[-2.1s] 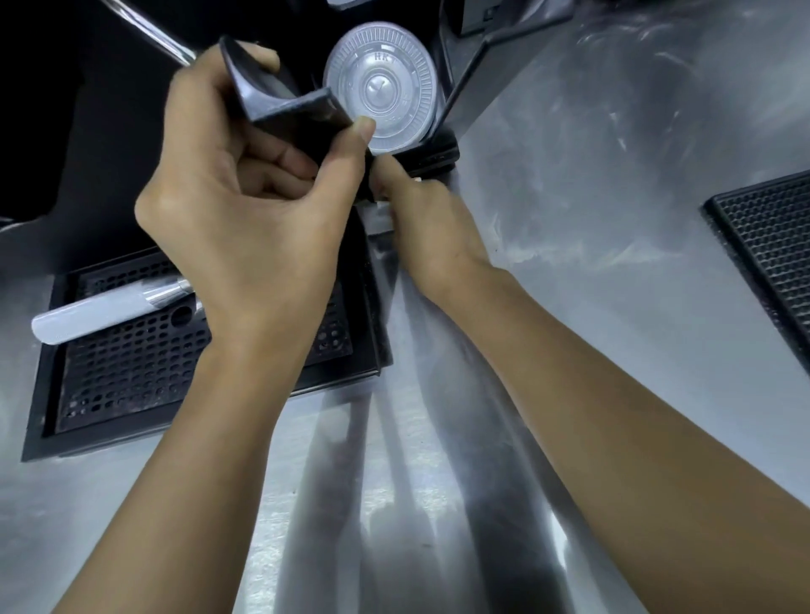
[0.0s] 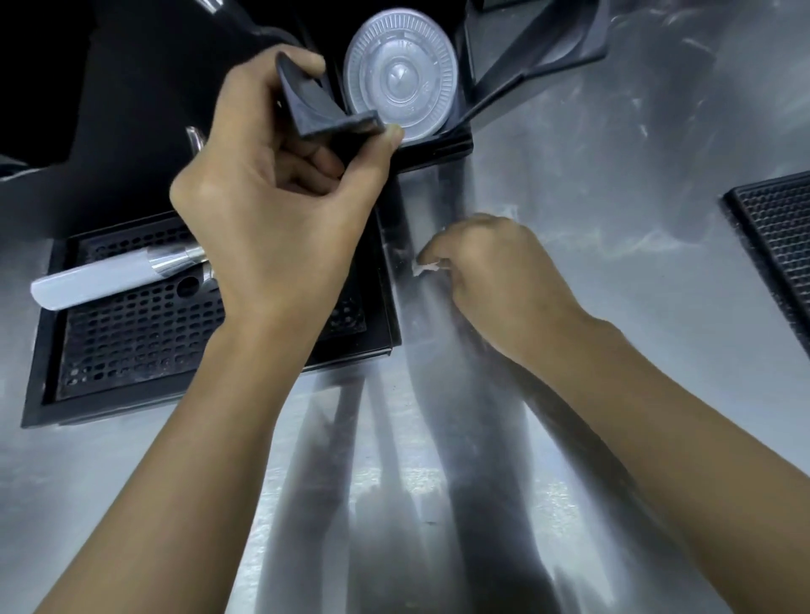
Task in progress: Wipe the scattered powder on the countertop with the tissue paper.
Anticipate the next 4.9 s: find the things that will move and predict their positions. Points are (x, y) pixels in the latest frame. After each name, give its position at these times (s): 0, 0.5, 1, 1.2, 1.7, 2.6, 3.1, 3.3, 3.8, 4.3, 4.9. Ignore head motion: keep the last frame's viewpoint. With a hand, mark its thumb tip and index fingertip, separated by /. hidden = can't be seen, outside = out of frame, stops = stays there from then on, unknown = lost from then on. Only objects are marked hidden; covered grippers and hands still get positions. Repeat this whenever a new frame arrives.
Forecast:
white tissue paper: (428, 266) (410, 245) (418, 221) (423, 335) (462, 275) (507, 307) (514, 191) (551, 290) (609, 249) (635, 221) (636, 179)
right hand: (457, 257)/(417, 253) (425, 298)/(391, 300) (432, 254)/(400, 240) (469, 379)/(410, 358) (489, 316)/(453, 299) (509, 282)/(529, 241) (808, 245)/outside outside (807, 289)/(806, 266) (809, 288)/(807, 265) outside

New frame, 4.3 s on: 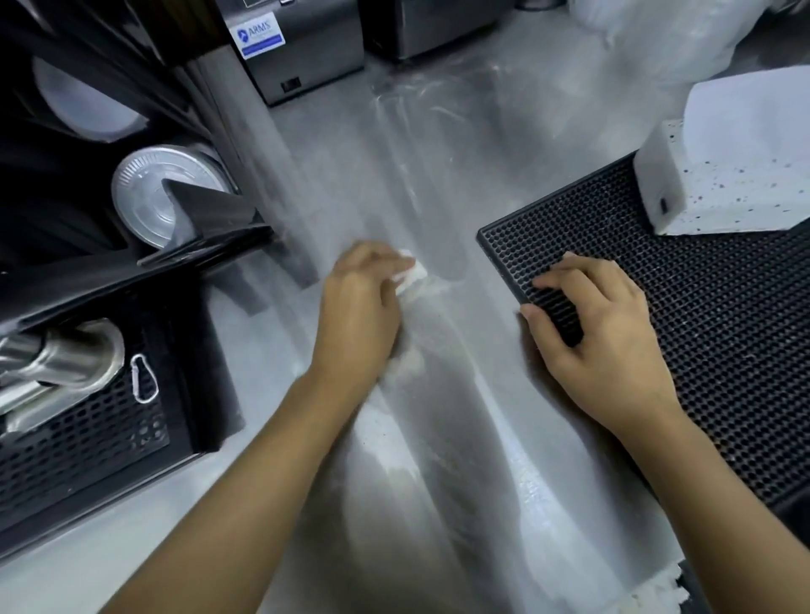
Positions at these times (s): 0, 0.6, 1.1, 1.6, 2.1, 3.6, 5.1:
white tissue paper: (410, 273) (407, 236) (436, 303) (462, 338) (485, 307) (399, 335) (377, 418)
left hand: (373, 286)/(406, 263) (397, 239)/(404, 223) (403, 309)/(441, 300) (427, 347)/(469, 336) (444, 316)/(482, 303) (385, 350)/(406, 336) (350, 439)/(375, 411)
right hand: (531, 306)/(535, 283) (533, 306)/(537, 283) (533, 305)/(538, 282) (531, 307)/(536, 284) (533, 308)/(538, 285) (574, 380)/(572, 352) (581, 381)/(576, 352)

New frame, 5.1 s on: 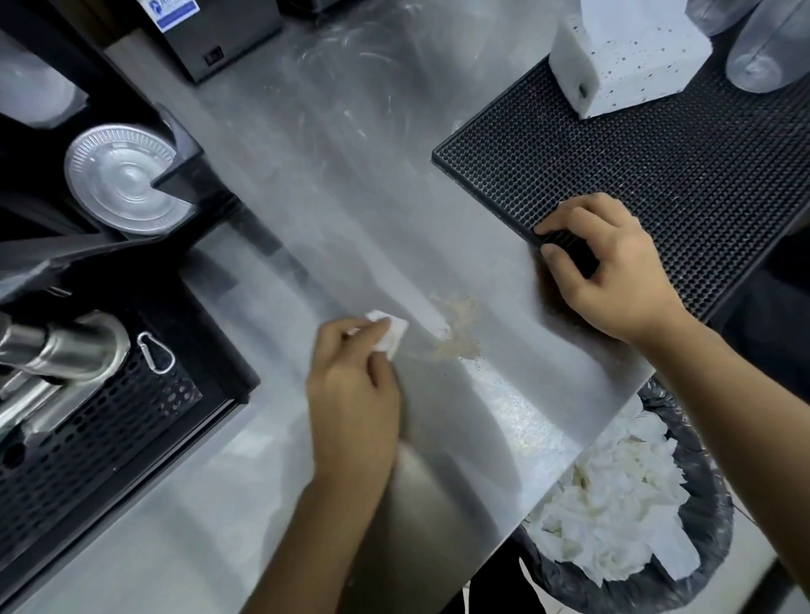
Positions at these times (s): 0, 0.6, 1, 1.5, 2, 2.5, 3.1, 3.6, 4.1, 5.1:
white tissue paper: (387, 332) (453, 356) (429, 354) (469, 349) (415, 297) (457, 289) (467, 271) (654, 404) (669, 395) (541, 378)
left hand: (368, 357)/(384, 325) (437, 379)/(460, 350) (431, 371)/(435, 350) (469, 359)/(480, 338) (416, 304)/(418, 287) (447, 298)/(457, 274) (455, 276)/(466, 253) (609, 415)/(661, 397) (623, 399)/(668, 384) (519, 396)/(547, 370)
right hand: (552, 249)/(541, 229) (554, 248)/(542, 234) (639, 270)/(621, 249) (648, 276)/(622, 258) stops

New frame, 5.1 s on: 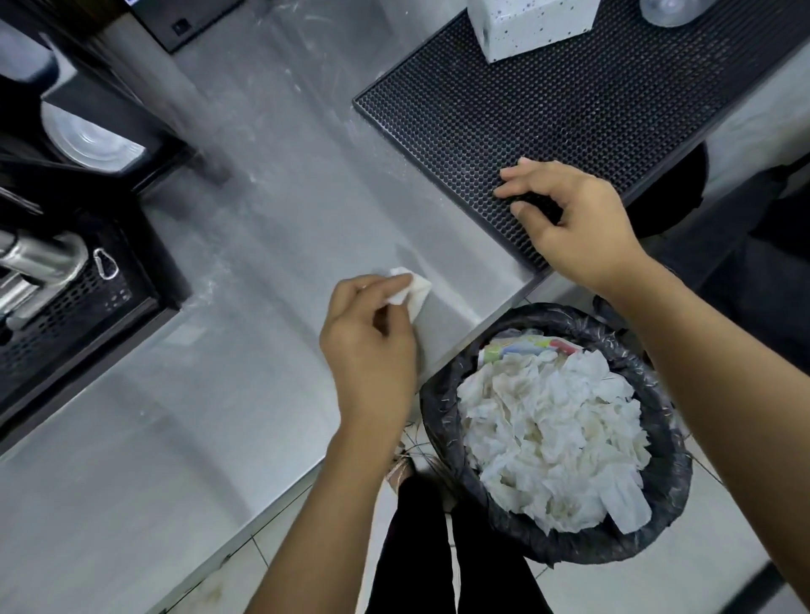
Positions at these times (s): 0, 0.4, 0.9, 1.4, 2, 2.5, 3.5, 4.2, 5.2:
white tissue paper: (409, 291) (413, 306) (381, 328) (441, 332) (519, 302) (495, 286) (538, 297) (321, 308) (40, 383)
left hand: (391, 307)/(411, 282) (391, 328)/(411, 301) (362, 348)/(378, 322) (423, 344)/(445, 320) (485, 299)/(519, 287) (476, 276)/(505, 261) (530, 265)/(528, 275) (277, 273)/(289, 270) (11, 357)/(48, 360)
right hand: (520, 204)/(501, 190) (521, 206)/(501, 191) (521, 206)/(501, 191) (523, 206)/(503, 191) (527, 204)/(504, 194) (528, 205)/(506, 194) (525, 254)/(516, 240) (341, 292)/(335, 327) (22, 375)/(62, 382)

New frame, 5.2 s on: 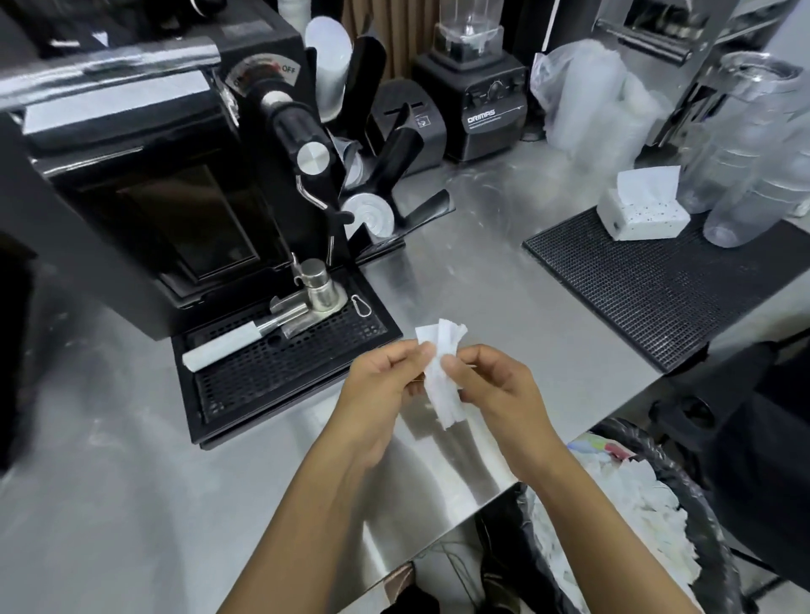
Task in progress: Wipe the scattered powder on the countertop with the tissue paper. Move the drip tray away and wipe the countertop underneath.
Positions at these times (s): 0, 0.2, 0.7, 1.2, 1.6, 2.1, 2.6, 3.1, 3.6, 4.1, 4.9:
white tissue paper: (442, 367) (435, 358) (441, 350) (436, 354) (401, 374) (415, 381) (426, 385) (382, 431) (267, 475) (175, 413) (100, 506)
black drip tray with metal portafilter: (281, 351) (281, 351) (281, 351) (281, 351) (281, 351) (281, 351) (281, 351) (281, 351) (281, 351) (298, 341) (225, 395)
left hand: (430, 348)/(448, 355) (405, 336)/(413, 331) (447, 315)/(439, 359) (423, 313)/(441, 330) (360, 307)/(370, 331) (383, 333)/(382, 341) (407, 364)/(394, 346) (339, 414)/(352, 398) (267, 475)/(274, 466) (172, 416)/(166, 400) (101, 508)/(79, 498)
right hand: (449, 359)/(444, 371) (464, 346)/(462, 361) (437, 355)/(441, 360) (470, 313)/(415, 324) (441, 360)/(423, 361) (434, 361)/(432, 356) (431, 366)/(414, 355) (407, 440)/(380, 431) (325, 472)/(289, 452) (377, 323)/(379, 313) (318, 350)/(312, 334)

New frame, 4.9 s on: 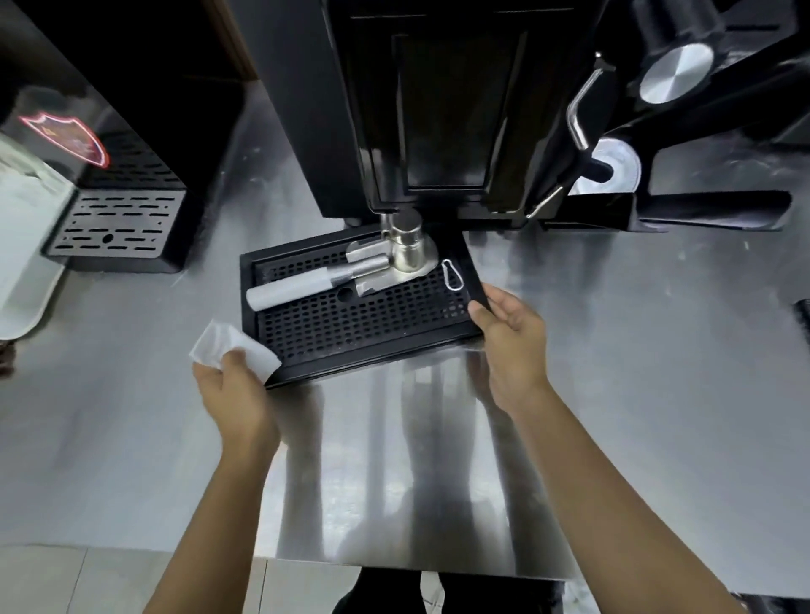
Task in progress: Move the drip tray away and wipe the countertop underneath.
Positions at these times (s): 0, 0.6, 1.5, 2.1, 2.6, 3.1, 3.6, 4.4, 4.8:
white tissue paper: (234, 349) (136, 421) (299, 352) (416, 287) (451, 308) (454, 332) (425, 247) (531, 241) (581, 343)
black drip tray with metal portafilter: (361, 301) (261, 330) (206, 335) stops
left hand: (234, 352)/(222, 333) (140, 428)/(129, 412) (268, 372)/(279, 351) (394, 306)/(407, 293) (436, 322)/(446, 300) (442, 354)/(443, 317) (417, 263)/(415, 255) (517, 254)/(518, 259) (560, 354)/(567, 361)
right hand: (472, 309)/(472, 287) (372, 296)/(370, 279) (393, 281)/(387, 271) (520, 337)/(512, 327) (527, 346)/(520, 332) (560, 390)/(572, 361) (606, 396)/(616, 368) (650, 408)/(654, 383) (654, 419)/(656, 394)

